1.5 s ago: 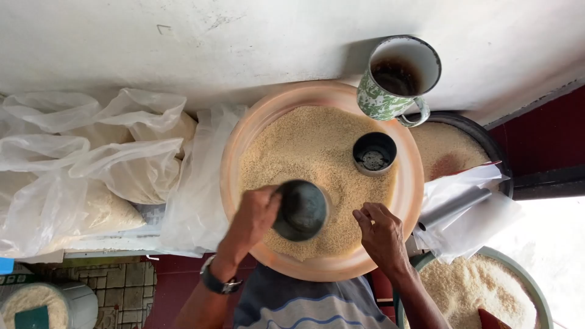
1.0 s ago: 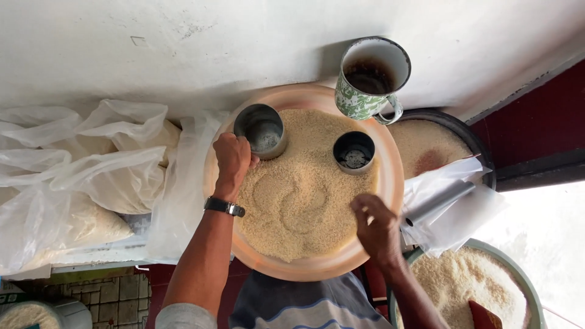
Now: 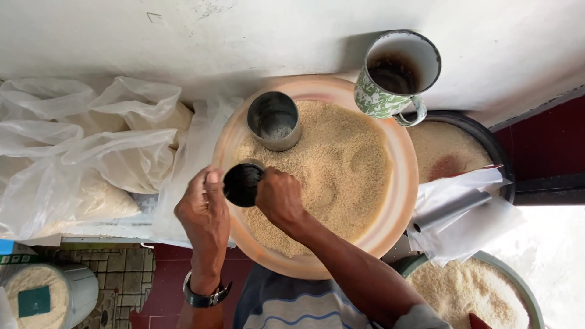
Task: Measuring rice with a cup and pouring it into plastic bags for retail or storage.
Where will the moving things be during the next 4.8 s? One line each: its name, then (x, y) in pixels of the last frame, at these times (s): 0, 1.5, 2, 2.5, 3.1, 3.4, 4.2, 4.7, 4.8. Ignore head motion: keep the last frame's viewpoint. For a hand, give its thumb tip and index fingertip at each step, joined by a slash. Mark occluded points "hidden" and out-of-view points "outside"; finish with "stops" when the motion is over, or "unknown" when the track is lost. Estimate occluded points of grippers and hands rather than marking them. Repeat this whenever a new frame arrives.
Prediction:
small dark metal measuring cup: (244, 184) (249, 174) (249, 174) (249, 174) (249, 174) (254, 177) (309, 180) (316, 178) (317, 178)
green and white enamel mug: (396, 76) (354, 118) (326, 172) (334, 169) (329, 173) (328, 174) (354, 162) (352, 170) (352, 170)
left hand: (212, 176)/(214, 167) (308, 189)/(288, 168) (292, 175)/(282, 163) (349, 177)/(333, 155) (243, 169)/(230, 163) (249, 162)/(236, 157) (295, 183)/(286, 168) (310, 186)/(299, 169) (313, 195)/(306, 176)
right hand: (265, 185)/(267, 185) (363, 167)/(360, 170) (316, 205)/(330, 214) (355, 177)/(372, 200) (340, 187)/(359, 203) (343, 187)/(359, 203) (374, 183)/(397, 210) (369, 191)/(394, 206) (375, 191)/(394, 201)

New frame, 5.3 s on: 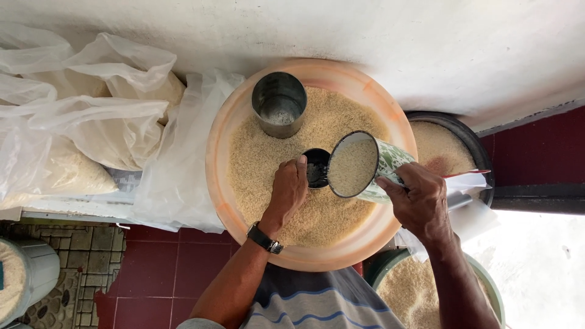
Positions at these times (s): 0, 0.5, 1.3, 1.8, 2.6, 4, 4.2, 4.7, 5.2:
green and white enamel mug: (368, 167) (371, 166) (388, 163) (391, 158) (400, 158) (396, 161) (388, 159) (396, 158) (386, 158)
left hand: (302, 161)/(298, 164) (304, 163)/(301, 164) (258, 191)/(257, 187) (262, 191)/(260, 189) (263, 193)/(261, 193) stops
right hand: (380, 178)/(398, 189) (379, 174)/(400, 189) (387, 171)/(422, 195) (384, 167)/(420, 190) (387, 166)/(427, 197) (373, 175)/(414, 206) (363, 180)/(405, 209) (369, 177)/(407, 203) (361, 181)/(396, 210)

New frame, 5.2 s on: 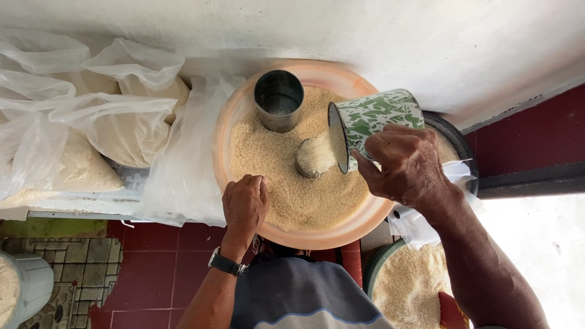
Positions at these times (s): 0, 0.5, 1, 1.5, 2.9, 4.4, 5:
green and white enamel mug: (375, 129) (382, 139) (398, 126) (390, 71) (385, 64) stops
gray leveling pipe: hidden hidden hidden hidden (427, 202) (332, 147) (338, 157)
left hand: (267, 179)/(265, 183) (266, 180)/(264, 184) (266, 182)/(264, 187) (262, 183)/(264, 179) (266, 181)/(263, 183) (296, 173)/(292, 155) (285, 177)/(288, 163)
right hand: (355, 148)/(385, 169) (398, 146)/(422, 162) (444, 123)/(440, 146) (426, 68)/(424, 95) (415, 201)/(421, 209) (338, 178)/(343, 161) (349, 188)/(351, 169)

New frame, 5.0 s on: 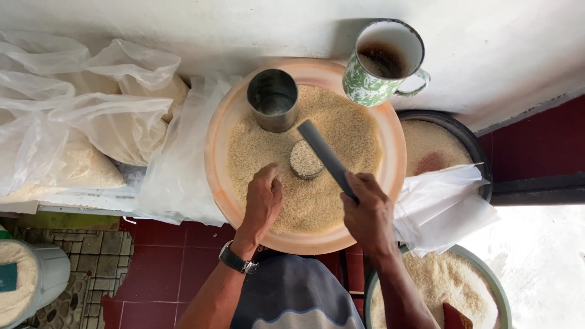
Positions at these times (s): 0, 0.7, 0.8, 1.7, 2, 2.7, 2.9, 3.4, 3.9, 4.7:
large metal measuring cup: (273, 101) (273, 101) (273, 101) (273, 101) (274, 103) (279, 176) (282, 167) (275, 166) (279, 160) (276, 162)
small dark metal measuring cup: (307, 160) (307, 160) (307, 160) (306, 155) (317, 152) (353, 159) (358, 156) (354, 159) (333, 149) (310, 137)
gray leveling pipe: (328, 160) (446, 219) (439, 213) (434, 205) stops
left hand: (278, 179)/(282, 165) (265, 191)/(265, 180) (262, 189)/(263, 179) (268, 127)/(262, 102) (276, 123)/(266, 121) (283, 204)/(274, 204) (290, 195)/(281, 197) (274, 198)/(273, 196) (274, 191)/(277, 187) (263, 193)/(265, 176)
right hand: (341, 193)/(343, 172) (426, 218)/(436, 220) (427, 221)/(441, 222) (293, 180)/(313, 137) (305, 175)/(328, 133) (329, 175)/(371, 139) (333, 172)/(378, 135) (332, 176)/(372, 136) (325, 172)/(341, 128) (318, 159)/(301, 121)

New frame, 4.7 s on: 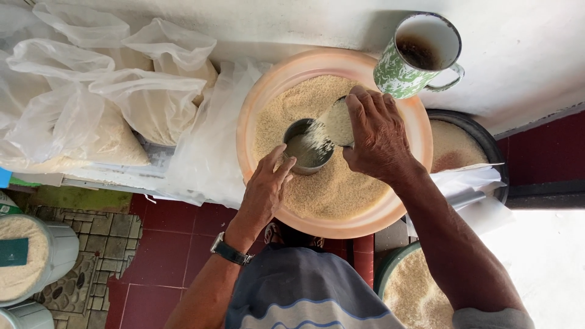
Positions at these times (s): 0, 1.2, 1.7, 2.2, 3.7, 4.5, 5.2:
small dark metal measuring cup: (349, 121) (361, 114) (360, 108) (359, 101) (368, 80) (368, 80) (366, 86)
left hand: (294, 175)/(297, 159) (290, 170)/(279, 151) (287, 170)/(279, 152) (286, 169)/(280, 154) stops
right hand: (354, 144)/(347, 102) (359, 135)/(335, 104) (357, 127)/(332, 100) (353, 117)/(328, 100) (350, 98)/(331, 85) (339, 100)/(328, 91) (330, 105)/(325, 98)

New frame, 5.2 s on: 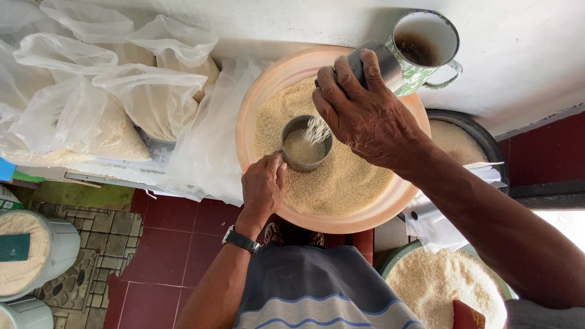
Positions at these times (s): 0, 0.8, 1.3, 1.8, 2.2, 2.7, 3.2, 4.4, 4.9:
small dark metal measuring cup: (364, 75) (360, 72) (364, 67) (378, 125) (351, 140) (355, 165) stops
green and white enamel mug: (421, 50) (421, 50) (421, 50) (421, 50) (421, 50) (421, 50) (416, 56) (383, 114) (360, 119)
left hand: (282, 166)/(283, 153) (282, 166)/(283, 153) (281, 167)/(283, 155) (286, 164)/(283, 153) (285, 165)/(282, 153) (285, 164)/(281, 153) (285, 165)/(281, 155) (288, 165)/(285, 155) (290, 157)/(283, 152)
right hand: (328, 94)/(324, 88) (321, 96)/(319, 85) (323, 88)/(319, 79) (366, 150)/(387, 103) (341, 157)/(355, 120) (356, 187)/(356, 143) (448, 60)/(443, 66) (373, 102)/(386, 114) (336, 100)/(342, 104)

